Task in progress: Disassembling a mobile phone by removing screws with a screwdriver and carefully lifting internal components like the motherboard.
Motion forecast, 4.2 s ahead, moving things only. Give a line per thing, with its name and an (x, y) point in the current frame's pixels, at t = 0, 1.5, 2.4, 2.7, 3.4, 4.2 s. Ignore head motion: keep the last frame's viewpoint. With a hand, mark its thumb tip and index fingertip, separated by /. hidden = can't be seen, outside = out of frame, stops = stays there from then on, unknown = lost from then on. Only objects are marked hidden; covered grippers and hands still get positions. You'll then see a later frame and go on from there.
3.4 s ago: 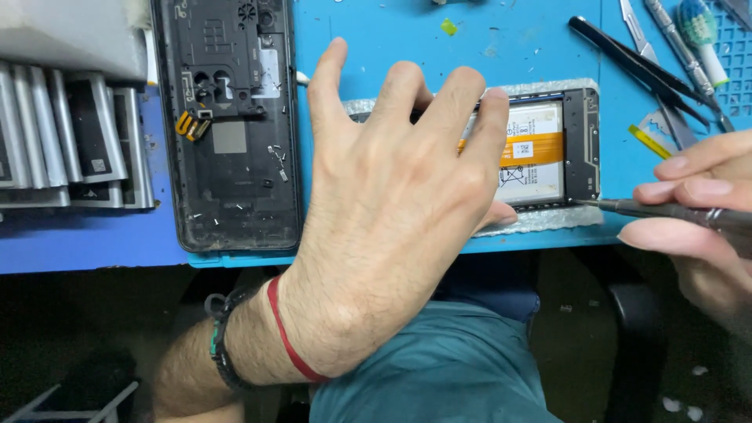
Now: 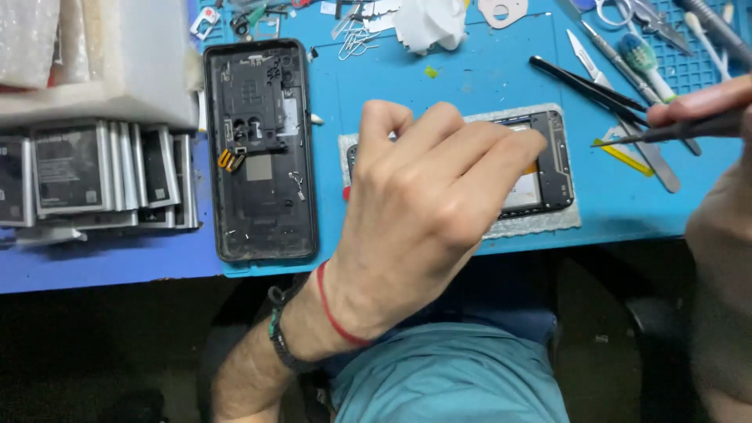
dark gray precision screwdriver: (687, 129) (707, 53) (659, 71) (637, 89) (644, 116) (651, 102)
left hand: (499, 125)/(523, 151) (551, 95)/(562, 100) (537, 227)/(492, 113) (515, 228)/(483, 117) (508, 216)/(471, 112) (510, 221)/(477, 110)
right hand: outside/(682, 99) (652, 37)/(654, 48) (661, 84)/(637, 60) (670, 81)/(643, 71) (661, 130)/(622, 132) (629, 127)/(603, 118)

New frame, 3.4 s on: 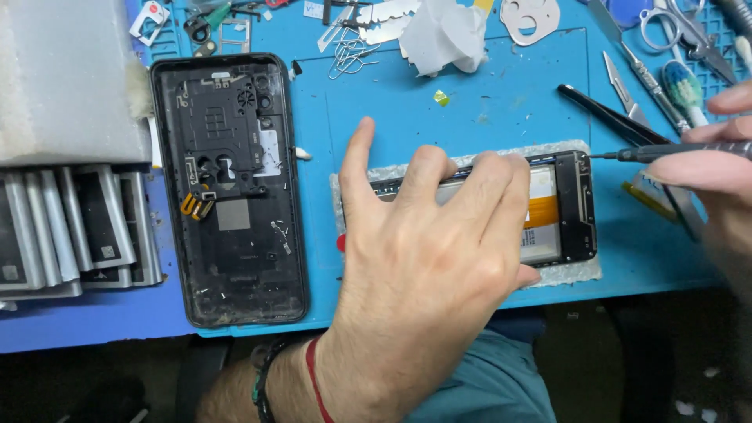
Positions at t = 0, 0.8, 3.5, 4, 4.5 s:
dark gray precision screwdriver: (679, 150) (700, 146) hidden hidden (724, 181)
left hand: (532, 278)/(504, 170) (534, 283)/(512, 168) (52, 386)/outside (19, 369)/(114, 373) (501, 253)/(479, 319)
right hand: (696, 168)/(651, 165) (668, 171)/(639, 158) unknown

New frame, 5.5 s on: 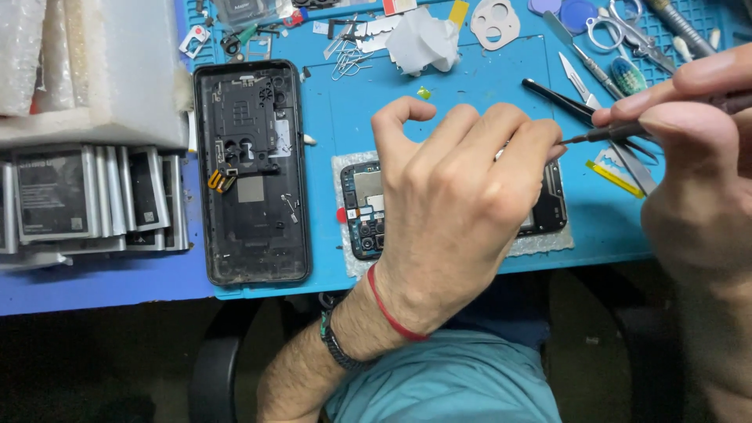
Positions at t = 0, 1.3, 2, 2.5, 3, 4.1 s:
dark gray precision screwdriver: (652, 122) (641, 109) (615, 119) (606, 136) (606, 128) (616, 101)
left hand: (555, 115)/(540, 150) (513, 246)/(461, 140) (493, 251)/(452, 140) (491, 238)/(445, 148) (492, 242)/(446, 146) (494, 250)/(450, 155)
right hand: (686, 101)/(653, 114) (596, 136)/(586, 109) (615, 132)/(594, 138) (610, 143)/(592, 131) (619, 116)/(588, 107) (570, 117)/(568, 111)

